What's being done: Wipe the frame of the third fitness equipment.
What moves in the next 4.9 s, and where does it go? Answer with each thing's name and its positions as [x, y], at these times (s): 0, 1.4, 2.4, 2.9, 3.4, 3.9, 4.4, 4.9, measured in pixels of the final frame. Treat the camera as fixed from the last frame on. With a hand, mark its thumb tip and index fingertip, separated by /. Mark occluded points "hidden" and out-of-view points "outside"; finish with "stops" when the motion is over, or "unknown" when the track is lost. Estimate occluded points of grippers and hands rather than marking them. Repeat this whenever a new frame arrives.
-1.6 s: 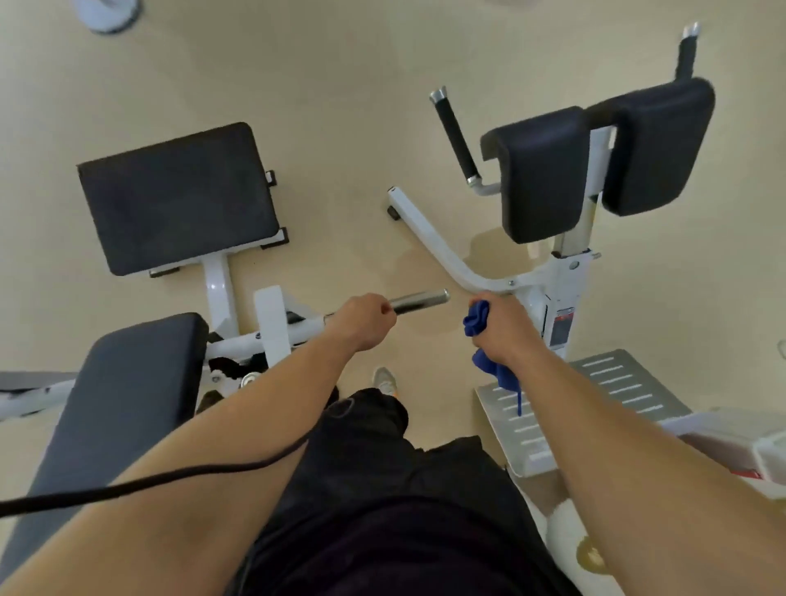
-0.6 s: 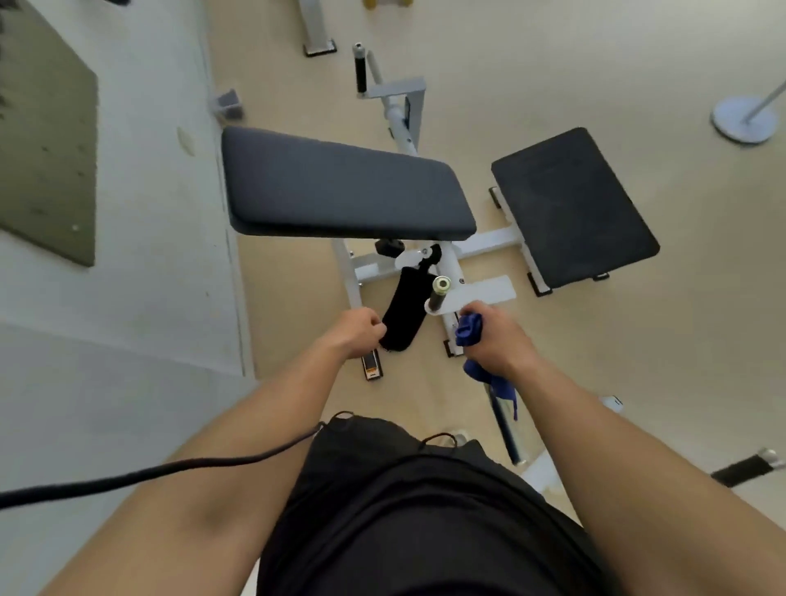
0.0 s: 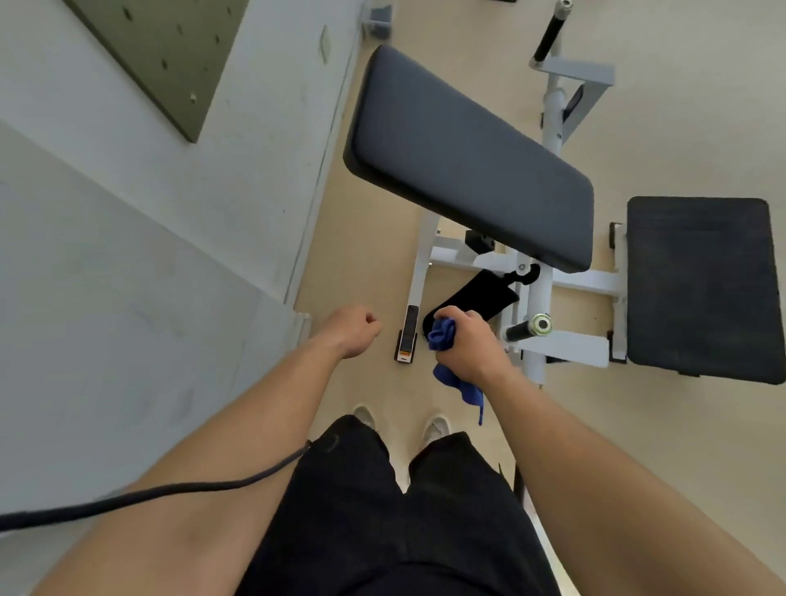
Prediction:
blue cloth: [450, 356] [411, 296] [414, 293] [415, 292] [419, 283] [411, 318] [413, 310] [406, 338]
left hand: [374, 326]/[373, 337] [410, 282]/[412, 283] [406, 284]/[401, 284] [412, 292]/[411, 281] [416, 269]/[418, 262] [408, 314]/[406, 303] [410, 304]/[408, 294] [401, 348]/[398, 338]
right hand: [439, 349]/[436, 315] [411, 292]/[414, 278] [428, 281]/[436, 275] [418, 295]/[425, 283] [421, 272]/[430, 263] [412, 314]/[421, 302] [413, 305]/[423, 294] [403, 349]/[411, 335]

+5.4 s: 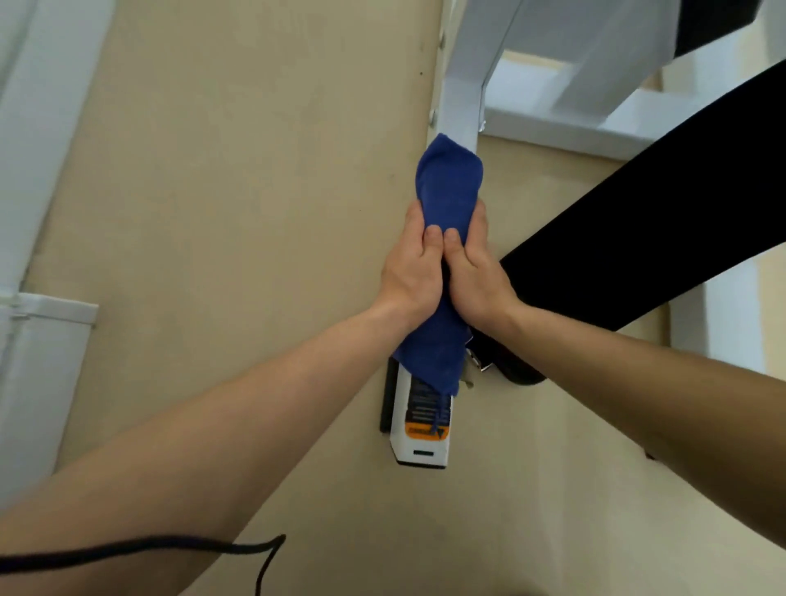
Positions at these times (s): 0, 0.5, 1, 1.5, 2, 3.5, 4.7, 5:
blue cloth: [445, 252] [449, 240] [452, 179] [450, 208] [443, 227] outside outside outside
left hand: [433, 225]/[435, 197] [437, 207]/[445, 188] [450, 164]/[443, 117] [448, 176]/[449, 123] [446, 202]/[407, 181] outside outside outside
right hand: [446, 225]/[468, 188] [453, 217]/[454, 184] [465, 149]/[475, 102] [460, 194]/[466, 139] [454, 190]/[466, 174] outside outside outside

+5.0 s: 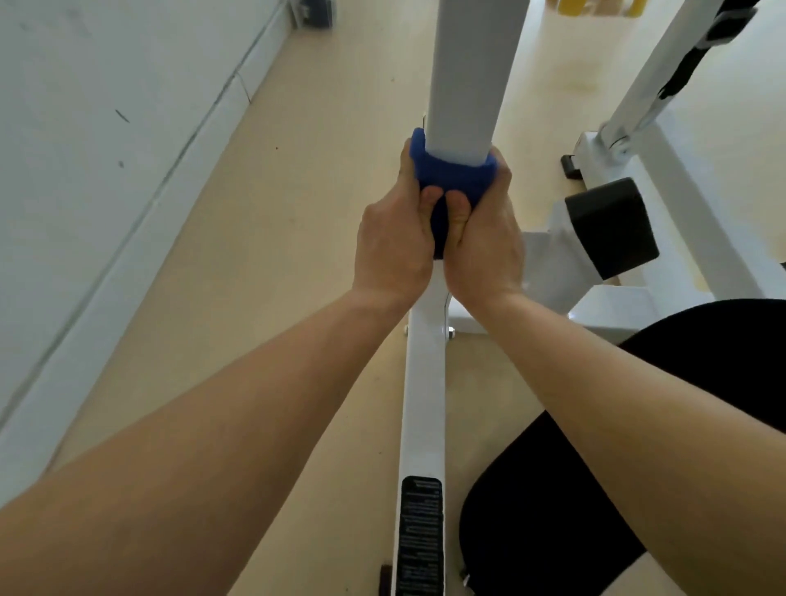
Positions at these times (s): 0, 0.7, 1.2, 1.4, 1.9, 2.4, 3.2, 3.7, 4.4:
blue cloth: [447, 179] [449, 242] [429, 301] [430, 301] [431, 303] [426, 391] [422, 434] [484, 397] [494, 261]
left hand: [421, 186]/[421, 138] [418, 229]/[419, 238] [410, 283]/[405, 300] [409, 278]/[408, 290] [400, 297]/[405, 296] [407, 378]/[410, 390] [404, 404]/[410, 407] [444, 362]/[458, 345] [340, 369]/[358, 351]
right hand: [457, 191]/[478, 147] [464, 226]/[473, 231] [446, 274]/[445, 292] [450, 272]/[445, 292] [442, 288]/[447, 302] [436, 380]/[443, 407] [443, 410]/[433, 406] [490, 351]/[499, 321] [509, 297]/[474, 272]

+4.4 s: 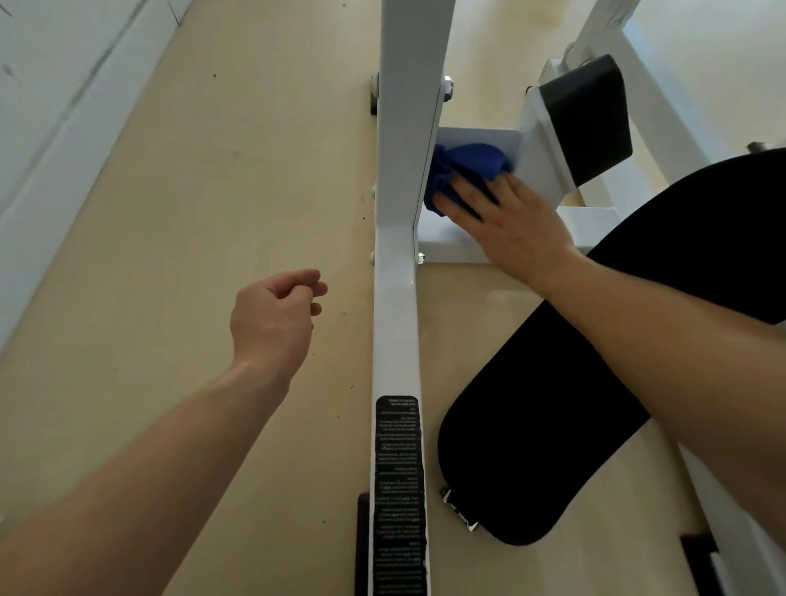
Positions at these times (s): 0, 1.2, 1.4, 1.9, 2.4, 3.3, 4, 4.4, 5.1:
blue cloth: [464, 172] [483, 112] [478, 129] [458, 200] [498, 181] [537, 229] [462, 238] [456, 231] [508, 281]
left hand: [300, 291]/[319, 270] [313, 315]/[338, 299] [304, 309]/[328, 293] [289, 306]/[316, 292] [306, 300]/[330, 286] [319, 314]/[341, 304] [325, 301]/[350, 290] [337, 281]/[361, 270] [493, 262]/[484, 247]
right hand: [480, 212]/[443, 187] [464, 150]/[459, 106] [475, 170]/[454, 130] [494, 211]/[456, 194] [511, 221]/[494, 190] [559, 251]/[532, 219] [454, 256]/[446, 224] [450, 253]/[436, 232] [506, 284]/[508, 264]

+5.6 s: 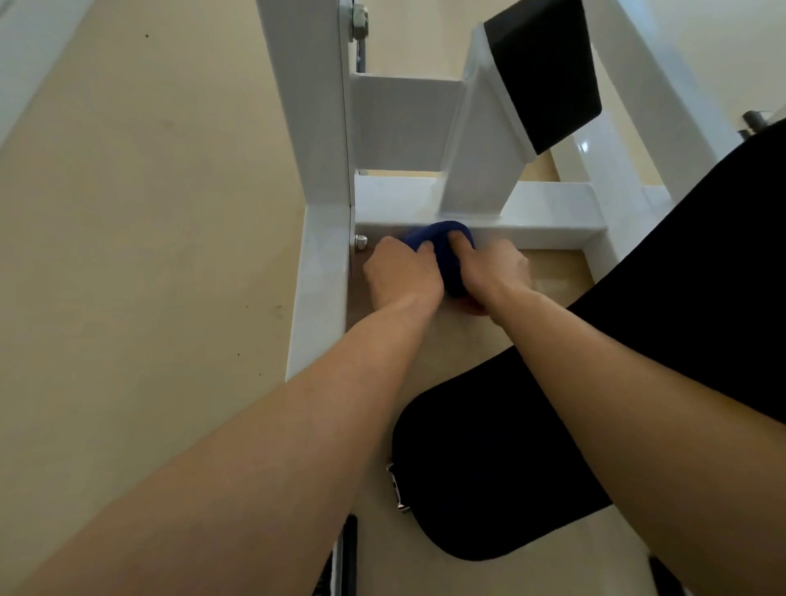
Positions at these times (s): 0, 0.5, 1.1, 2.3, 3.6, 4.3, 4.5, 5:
blue cloth: [442, 252] [425, 246] [459, 245] [559, 201] [534, 205] [550, 212] [515, 213] [495, 272]
left hand: [419, 238]/[405, 247] [404, 245]/[401, 269] [432, 229]/[443, 262] [481, 267]/[500, 242] [435, 269]/[445, 264] [452, 280]/[462, 282] [449, 273]/[461, 273] [301, 310]/[323, 306]
right hand: [457, 229]/[468, 263] [435, 236]/[436, 255] [471, 233]/[474, 256] [556, 218]/[575, 194] [499, 245]/[524, 191] [540, 239]/[544, 208] [501, 236]/[521, 204] [496, 290]/[509, 259]

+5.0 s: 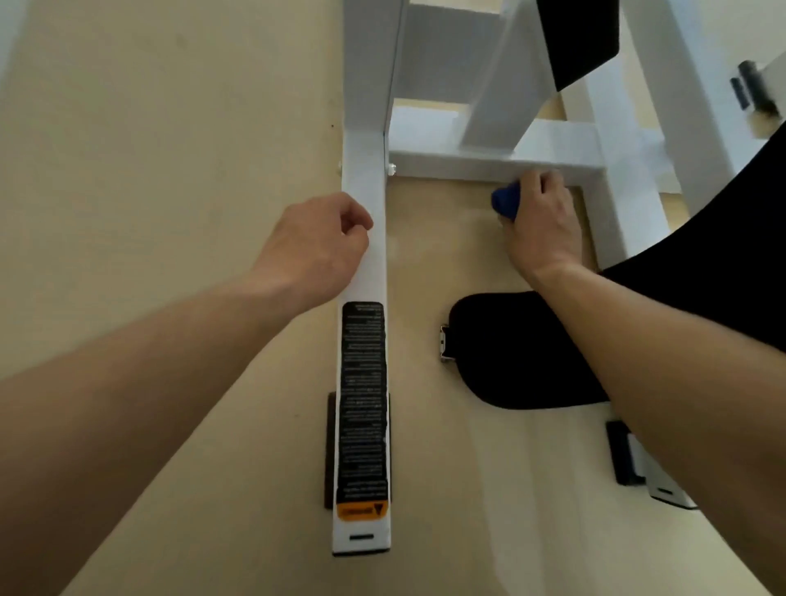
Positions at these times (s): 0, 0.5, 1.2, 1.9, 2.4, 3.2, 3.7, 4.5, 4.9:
blue cloth: [507, 200] [484, 309] hidden hidden hidden hidden hidden hidden hidden
left hand: [355, 220]/[372, 218] [274, 407]/[279, 380] unknown
right hand: [507, 217]/[520, 189] [476, 330]/[485, 288] unknown

